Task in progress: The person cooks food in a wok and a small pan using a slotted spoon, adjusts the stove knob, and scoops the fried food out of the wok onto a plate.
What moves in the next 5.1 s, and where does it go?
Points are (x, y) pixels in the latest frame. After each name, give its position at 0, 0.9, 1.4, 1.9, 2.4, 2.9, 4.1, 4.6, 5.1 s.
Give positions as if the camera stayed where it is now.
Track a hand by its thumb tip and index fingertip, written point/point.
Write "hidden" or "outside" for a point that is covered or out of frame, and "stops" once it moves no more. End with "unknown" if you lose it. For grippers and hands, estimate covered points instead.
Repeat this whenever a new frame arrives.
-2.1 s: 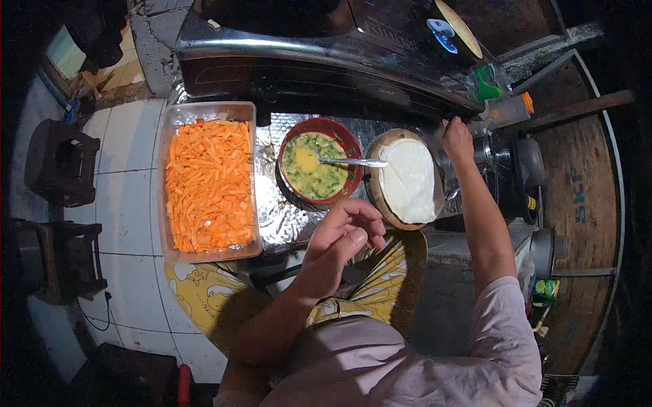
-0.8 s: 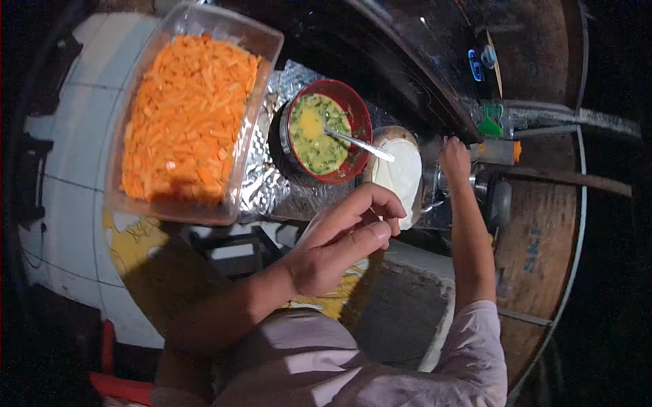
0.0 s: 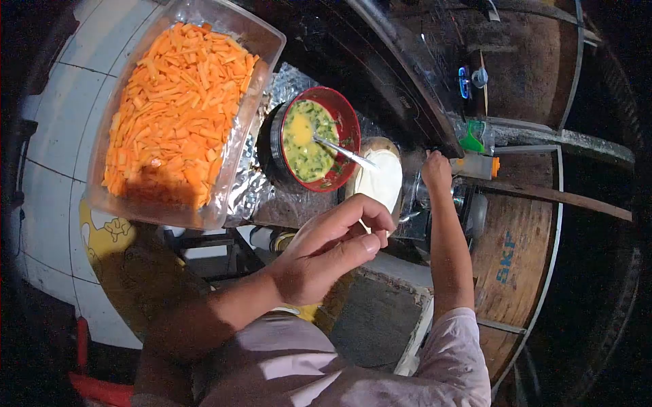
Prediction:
small frying pan with blue handle: (481, 85) (481, 85) (481, 85) (481, 85) (481, 85) (481, 85) (481, 85) (490, 90) (469, 79)
left hand: (378, 241)/(387, 230) (373, 246)/(388, 229) (373, 247)/(389, 229) (374, 246)/(390, 229) (373, 236)/(392, 235) (376, 283)/(361, 298) (553, 215)/(552, 206) (520, 112)/(528, 95) (476, 88)/(475, 75)
right hand: (429, 151)/(432, 159) (429, 151)/(432, 161) (429, 151)/(432, 161) (426, 153)/(433, 162) (443, 177)/(441, 190) (347, 309)/(338, 300) (528, 239)/(524, 230) (491, 253)/(488, 248) (484, 261)/(481, 255)

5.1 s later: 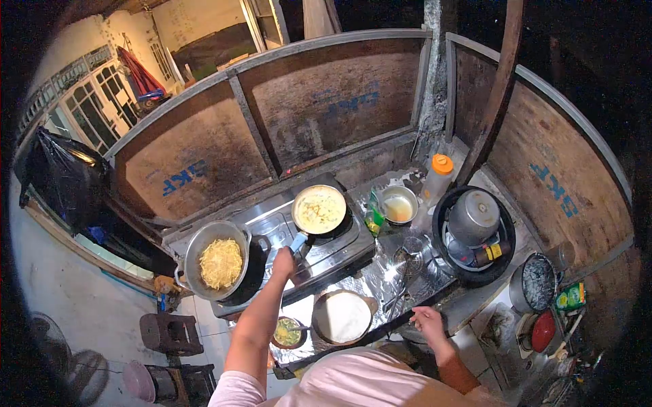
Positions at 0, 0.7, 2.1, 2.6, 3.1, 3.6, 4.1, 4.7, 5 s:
metal slotted spoon: (401, 256) (401, 256) (376, 204) (323, 206) (325, 210) (331, 194) (336, 186) hidden hidden
small frying pan with blue handle: (319, 210) (319, 210) (305, 214) (305, 214) (310, 211) (306, 212) stops
left hand: (293, 259)/(288, 253) (291, 261)/(281, 248) (288, 320)/(292, 315) (288, 274)/(281, 262) (289, 267)/(285, 251) (286, 262)/(282, 254) (289, 255)/(286, 248) stops
right hand: (417, 313)/(413, 310) (414, 309)/(412, 306) (388, 294)/(385, 292) (346, 234)/(347, 233) (346, 239)/(347, 236) (342, 198)/(345, 200) (314, 193)/(318, 189) (309, 193)/(312, 191) (307, 192)/(311, 190)

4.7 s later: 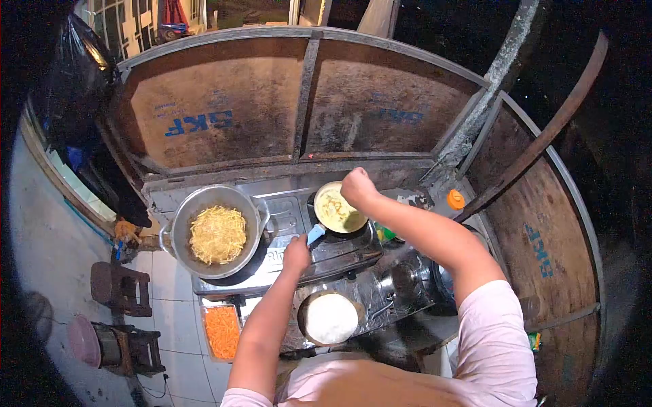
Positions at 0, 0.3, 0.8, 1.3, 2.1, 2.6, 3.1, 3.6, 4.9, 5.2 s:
metal slotted spoon: hidden hidden hidden (360, 201) hidden hidden (356, 187) (353, 185) hidden hidden
right hand: (356, 192)/(359, 190) (352, 189)/(356, 189) (350, 184)/(353, 184) (359, 174)/(361, 172) (355, 181)/(360, 182) (347, 178)/(351, 178) (366, 153)/(370, 154) (366, 151)/(370, 152) (363, 176)/(362, 176) (356, 170)/(356, 169)

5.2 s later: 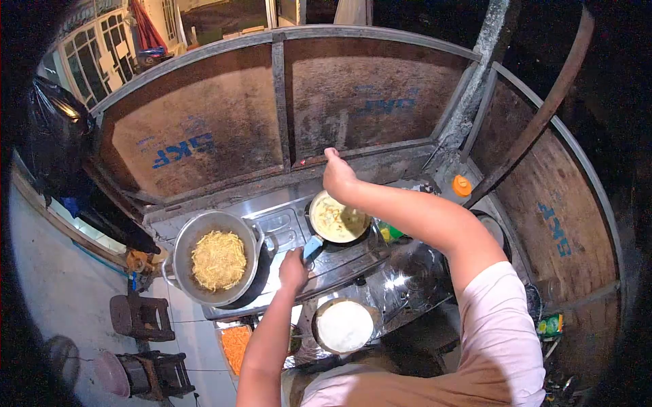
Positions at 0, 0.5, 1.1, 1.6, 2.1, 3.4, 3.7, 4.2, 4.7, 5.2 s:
metal slotted spoon: hidden (348, 217) (343, 232) (350, 229) (345, 210) (337, 223) (334, 221) (333, 221) (327, 224) (326, 228)
right hand: (345, 177)/(345, 176) (339, 197)/(344, 191) (366, 175)/(371, 175) (378, 171)/(378, 169) (407, 196)/(407, 196) (402, 214)/(396, 212) (398, 210)/(398, 211) (399, 209)/(398, 209) (393, 217)/(391, 217) (392, 224)/(388, 222)

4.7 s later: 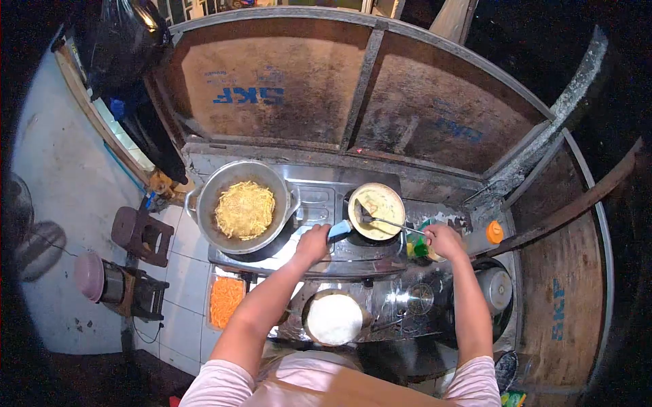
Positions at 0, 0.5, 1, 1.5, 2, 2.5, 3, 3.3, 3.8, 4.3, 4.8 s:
metal slotted spoon: (365, 216) (362, 220) (379, 200) (377, 203) (373, 204) (384, 217) (386, 218) (385, 207) (374, 206) (390, 209) (387, 212)
right hand: (427, 234)/(425, 234) (424, 240)/(421, 237) (436, 245)/(435, 241) (414, 241)/(414, 240) (406, 254)/(401, 248) (414, 261)/(414, 260) (418, 233)/(417, 230) (418, 234)/(418, 233) (405, 239)/(406, 236) (422, 258)/(421, 251) (416, 274)/(417, 266)

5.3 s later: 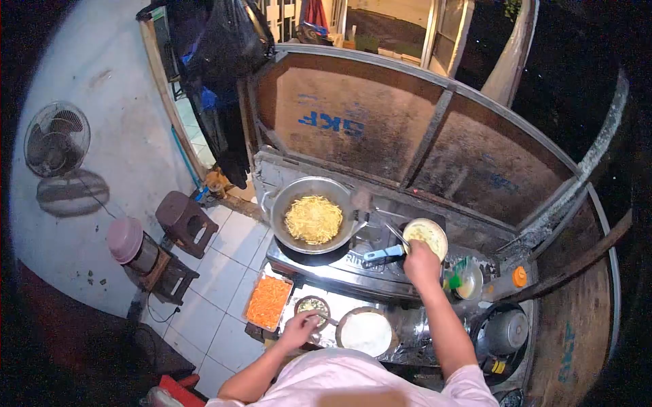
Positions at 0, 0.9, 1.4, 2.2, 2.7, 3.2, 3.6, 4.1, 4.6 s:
metal slotted spoon: (362, 199) (303, 214) (298, 210) (327, 204) (331, 225) (364, 214) (377, 194) (495, 272) (494, 244)
left hand: (319, 322)/(320, 313) (254, 309)/(258, 303) (262, 311)/(265, 306) (275, 311)/(278, 306) (283, 310)/(287, 304) (304, 314)/(307, 311) (381, 332)/(379, 331) (436, 329)/(429, 332) (437, 326)/(431, 326)
right hand: (412, 253)/(412, 248) (349, 219)/(349, 216) (363, 218)/(360, 214) (372, 226)/(373, 225) (380, 250)/(378, 245) (355, 248)/(354, 245) (378, 263)/(376, 261) (484, 333)/(486, 327) (491, 314)/(490, 308)

